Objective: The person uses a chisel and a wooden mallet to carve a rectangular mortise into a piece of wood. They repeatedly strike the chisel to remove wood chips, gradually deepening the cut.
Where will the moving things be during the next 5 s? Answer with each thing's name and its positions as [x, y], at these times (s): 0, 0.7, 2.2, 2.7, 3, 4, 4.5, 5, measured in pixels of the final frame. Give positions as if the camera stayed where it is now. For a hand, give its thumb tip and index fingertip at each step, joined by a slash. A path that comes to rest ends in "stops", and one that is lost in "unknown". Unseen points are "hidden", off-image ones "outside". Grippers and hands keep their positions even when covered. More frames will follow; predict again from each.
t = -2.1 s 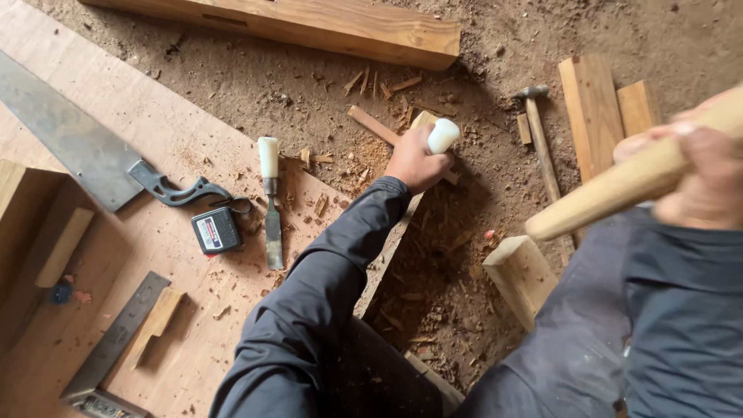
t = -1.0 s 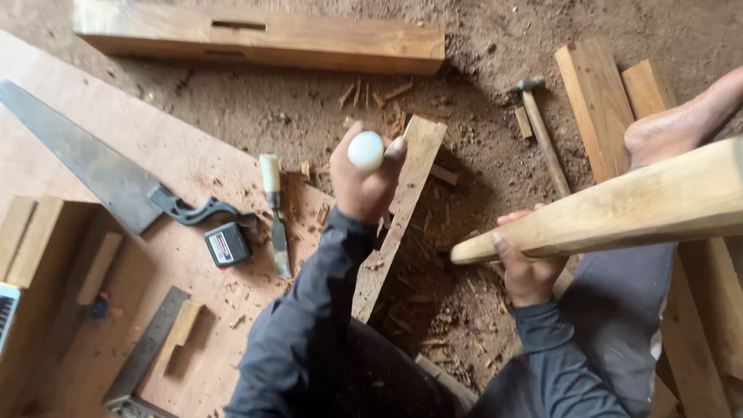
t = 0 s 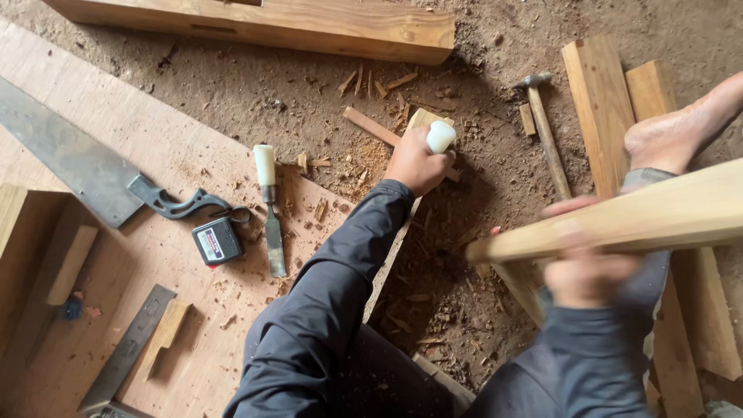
long wooden mallet: [627, 221] [516, 125] [619, 196] [622, 210] [633, 235] [689, 282] [598, 268] [586, 271]
narrow white-handled chisel with green band: [433, 146] [424, 159] [326, 173] [376, 190] [387, 212] [429, 193] [387, 307] [419, 187]
left hand: [450, 154]/[443, 142] [446, 160]/[435, 156] [266, 130]/[274, 146] [401, 164]/[385, 172] [422, 202]/[404, 207] [464, 195]/[441, 195] [413, 285]/[395, 291] [453, 175]/[430, 177]
right hand: [546, 230]/[595, 188] [527, 215]/[558, 152] [520, 226]/[543, 212] [524, 229]/[543, 214] [502, 257]/[520, 236] [534, 316]/[558, 286] [504, 286]/[521, 265] [484, 271]/[507, 247]

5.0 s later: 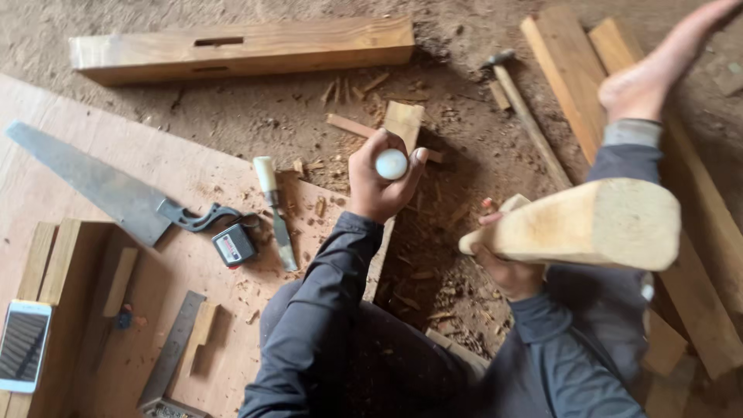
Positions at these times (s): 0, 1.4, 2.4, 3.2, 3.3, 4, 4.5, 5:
long wooden mallet: [569, 229] [564, 227] [607, 198] [602, 192] [607, 223] [600, 142] [592, 151] [598, 158]
narrow white-handled chisel with green band: [390, 173] [362, 142] [405, 145] [409, 185] [407, 187] [339, 157] [356, 189] [392, 197]
left hand: [417, 157]/[398, 163] [390, 115]/[374, 126] [424, 142]/[418, 139] [426, 180]/[423, 171] [425, 180]/[418, 177] [334, 148]/[315, 127] [380, 166]/[364, 171] [423, 190]/[405, 199]
right hand: [473, 246]/[490, 219] [470, 255]/[493, 219] [508, 229]/[523, 192] [514, 225]/[538, 191] [505, 228]/[539, 197] [496, 192]/[504, 174] [497, 192]/[520, 168] [482, 205]/[501, 177]

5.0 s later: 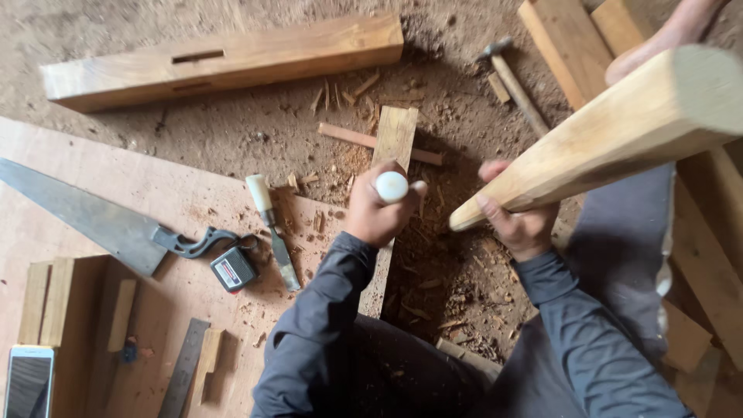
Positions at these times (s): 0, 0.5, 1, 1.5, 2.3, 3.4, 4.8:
long wooden mallet: [604, 142] [460, 202] [566, 178] [539, 172] [588, 154] [587, 147] [562, 176]
narrow white-handled chisel with green band: [389, 195] [373, 224] [373, 224] [365, 221] [344, 163] [389, 140] [286, 131]
left hand: [421, 185]/[403, 195] [394, 199]/[395, 196] [401, 182]/[391, 191] [383, 199]/[363, 207] [387, 140]/[358, 143] [409, 137]/[405, 134] [296, 80]/[288, 93]
right hand: [483, 197]/[502, 167] [509, 241]/[513, 201] [490, 213]/[504, 186] [478, 218]/[491, 197] [503, 203]/[530, 170] [490, 209]/[507, 184] [517, 200]/[548, 160]

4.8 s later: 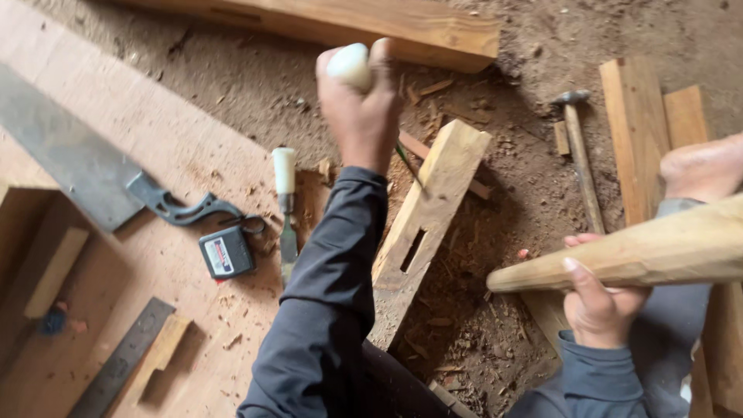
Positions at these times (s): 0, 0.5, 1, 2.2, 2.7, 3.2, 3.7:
long wooden mallet: [633, 255] [638, 250] [652, 239] [675, 224] [645, 237] [682, 249] outside
narrow white-handled chisel with green band: [381, 118] [392, 137] [373, 195] stops
wide white-handled chisel: [287, 216] [287, 216] hidden [412, 236] [452, 226] [455, 246] [458, 256]
left hand: [385, 48]/[361, 57] [400, 139]/[378, 133] [295, 155]/[275, 151] [418, 183]/[405, 191] [489, 204]/[467, 201] [487, 222]/[459, 224] [482, 226]/[458, 230]
right hand: [574, 262]/[617, 231] [581, 251]/[625, 224] [564, 260]/[592, 233] [554, 261]/[583, 233] [554, 260]/[587, 231] [548, 276]/[580, 248] [575, 322]/[651, 281]

